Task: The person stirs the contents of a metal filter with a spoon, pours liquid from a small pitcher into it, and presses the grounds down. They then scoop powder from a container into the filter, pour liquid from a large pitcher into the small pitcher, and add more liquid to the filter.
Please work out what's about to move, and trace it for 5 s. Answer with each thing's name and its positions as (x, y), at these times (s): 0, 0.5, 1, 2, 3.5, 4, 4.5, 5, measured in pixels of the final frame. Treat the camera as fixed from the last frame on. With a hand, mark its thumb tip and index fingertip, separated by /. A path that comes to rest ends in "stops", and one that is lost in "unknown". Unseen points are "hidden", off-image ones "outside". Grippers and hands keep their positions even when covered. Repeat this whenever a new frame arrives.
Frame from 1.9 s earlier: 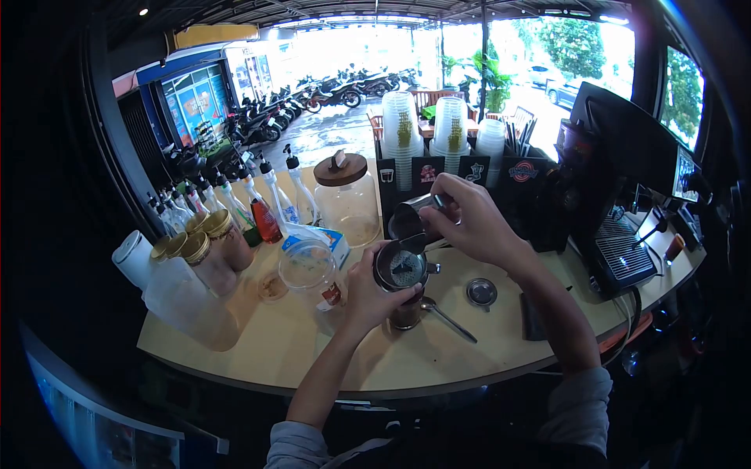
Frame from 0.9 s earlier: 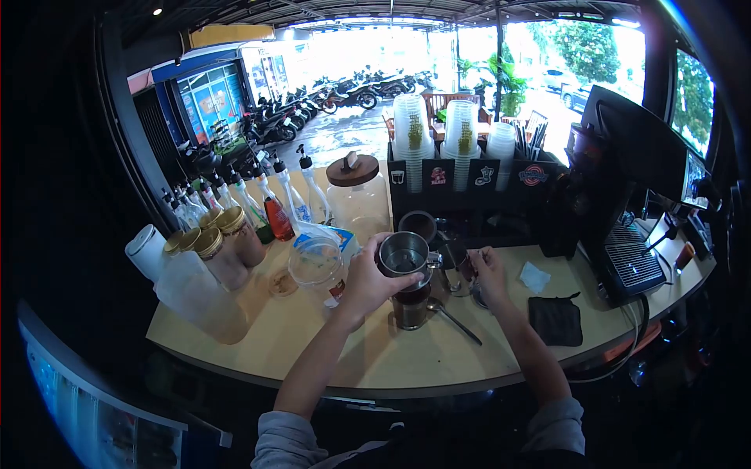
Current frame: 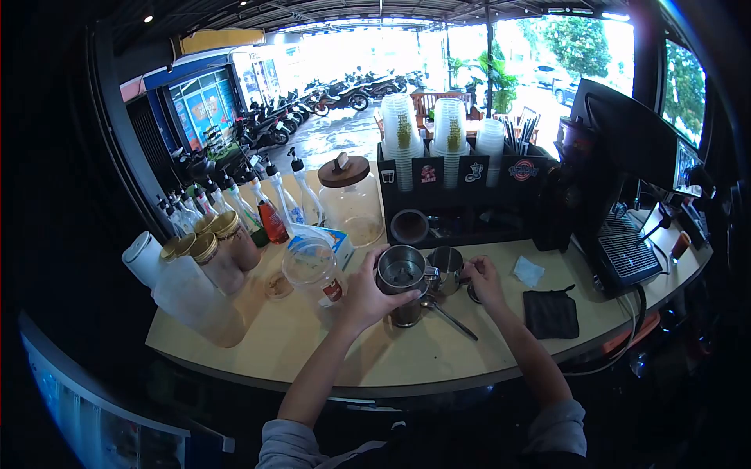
clear plastic powder container with red label: (316, 274) (316, 274) (341, 289) (354, 296) (344, 295) (334, 289) (323, 287) (323, 287)
white plastic spoon: hidden hidden hidden hidden (332, 293) (339, 257) (433, 239) (434, 245)
left hand: (420, 291)/(388, 246) (286, 283)/(254, 262) (352, 330)/(334, 286) (354, 337)/(332, 288) (353, 336)/(331, 289) (353, 335)/(333, 293) (351, 328)/(335, 296) (351, 327)/(337, 298)
right hand: (467, 258)/(469, 261) (388, 235)/(389, 218) (328, 282)/(333, 285) (347, 311)/(348, 302) (351, 281)/(349, 276) (372, 252)/(368, 249) (457, 245)/(452, 236) (461, 255)/(454, 243)

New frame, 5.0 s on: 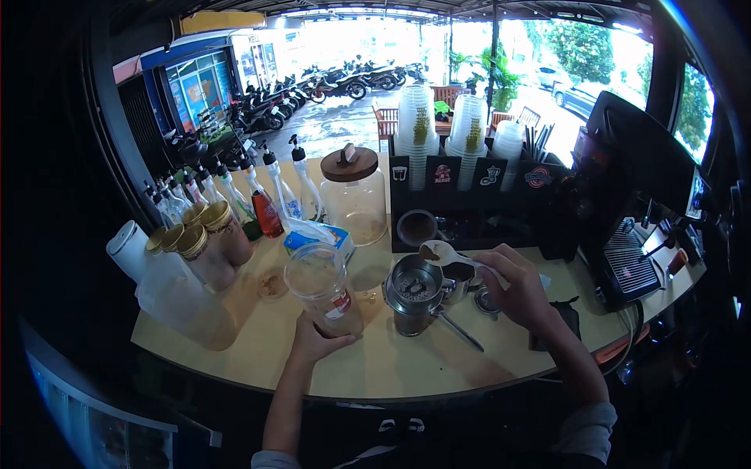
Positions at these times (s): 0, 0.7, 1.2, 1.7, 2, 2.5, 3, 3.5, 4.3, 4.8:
small steel pitcher: (458, 280) (458, 280) (458, 280) (458, 280) (458, 280) (458, 280) (458, 280) (458, 280) (455, 275) (469, 245)
clear plastic powder container with red label: (325, 293) (324, 292) (324, 291) (324, 291) (324, 292) (324, 289) (315, 286) stops
white plastic spoon: (455, 257) (457, 257) (445, 282) (442, 285) (438, 286) (321, 269) (313, 265) hidden hidden hidden
left hand: (354, 336)/(338, 304) (354, 336)/(337, 303) (354, 335)/(336, 300) (354, 336)/(335, 301) (354, 336)/(333, 299) (347, 335)/(322, 292) (332, 323)/(296, 289) (391, 304)/(375, 276) (416, 309)/(400, 265) (415, 310)/(403, 268)
right hand: (484, 269)/(478, 257) (485, 273)/(481, 259) (478, 299)/(470, 285) (480, 305)/(468, 291) (476, 304)/(465, 293) (364, 270)/(340, 259) (331, 262)/(321, 254) (483, 271)/(484, 257) (476, 271)/(475, 277) (494, 227)/(504, 233)

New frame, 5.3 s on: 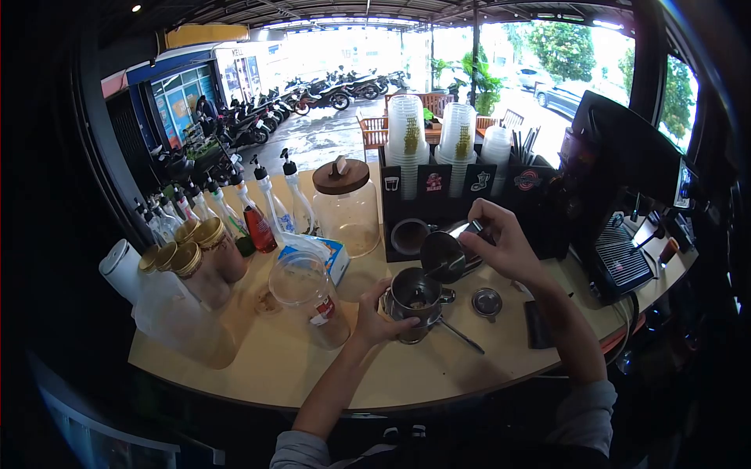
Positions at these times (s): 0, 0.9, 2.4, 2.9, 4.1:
small steel pitcher: (448, 253) (431, 252) (443, 246) (436, 243) (420, 237)
right hand: (459, 234)/(477, 231) (439, 241)/(452, 232) (448, 232)/(462, 223) (441, 230)/(455, 217) (434, 224)/(447, 211)

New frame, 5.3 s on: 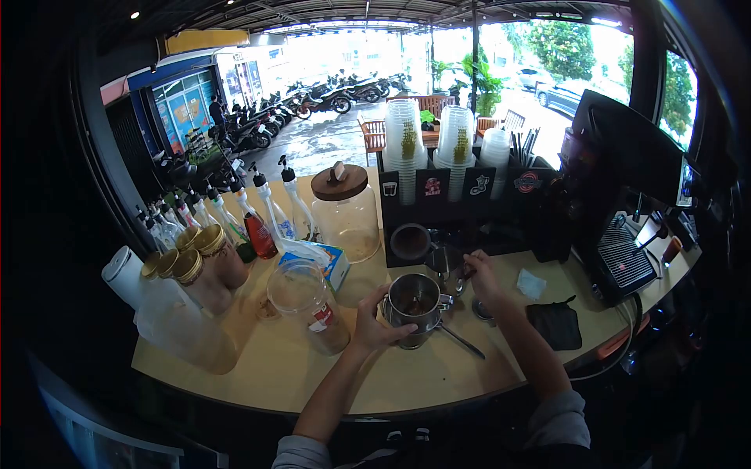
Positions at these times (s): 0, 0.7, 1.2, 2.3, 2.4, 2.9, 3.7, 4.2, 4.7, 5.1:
small steel pitcher: (447, 267) (474, 293) stops
metal spoon: (460, 340) (457, 337) (496, 287) (435, 299) (430, 307) (431, 298) (435, 303) (442, 310) (442, 292) (437, 299)
left hand: (413, 325)/(401, 284) (413, 324)/(401, 285) (427, 323)/(406, 279) (423, 320)/(408, 266) (419, 318)/(409, 262) (412, 323)/(420, 263) stops
right hand: (464, 252)/(470, 258) (458, 340)/(462, 330) (516, 307)/(505, 294) (464, 311)/(440, 283) (464, 311)/(437, 288) (460, 293)/(440, 284) (456, 300)/(456, 292) (461, 299)/(459, 295) (459, 294)/(461, 287) (457, 291)/(452, 287)

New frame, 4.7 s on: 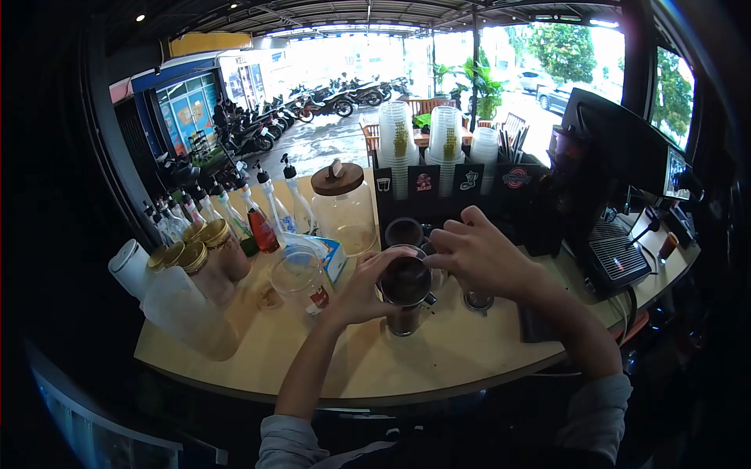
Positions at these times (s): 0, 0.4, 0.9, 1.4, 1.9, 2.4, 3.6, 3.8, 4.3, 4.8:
metal spoon: (420, 264) (417, 272) (416, 270) (415, 264) (411, 277) (414, 275) (417, 253) (428, 241) (422, 243) (420, 230)
right hand: (442, 274)/(444, 268) (440, 272)/(436, 268) (438, 269)/(429, 266) (442, 261)/(433, 263) (433, 271)/(429, 270) (439, 267)/(435, 268) (424, 239)/(423, 236) (423, 218)/(420, 228) (418, 217)/(417, 229) (411, 213)/(413, 221)

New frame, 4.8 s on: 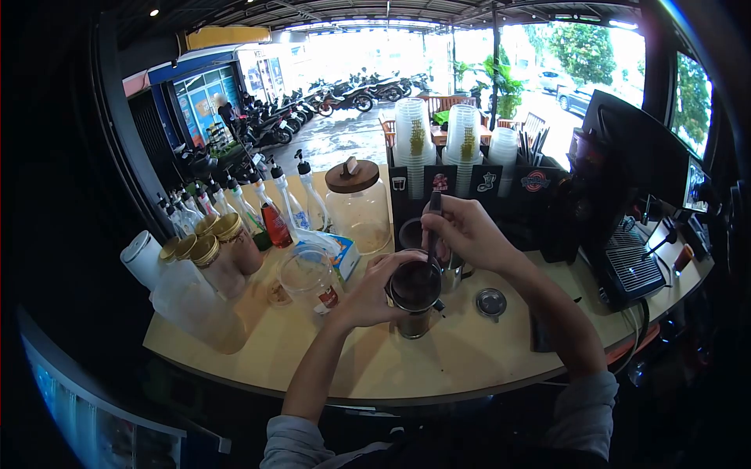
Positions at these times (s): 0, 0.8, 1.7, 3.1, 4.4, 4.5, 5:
metal spoon: (433, 234) (440, 252) (442, 249) (430, 252) (444, 242) (437, 251) (440, 256)
right hand: (424, 217)/(426, 225) (442, 226)/(438, 235) (445, 227)/(438, 240) (427, 235)/(424, 250) (447, 218)/(439, 235) (443, 227)/(436, 242) (449, 232)/(441, 239)

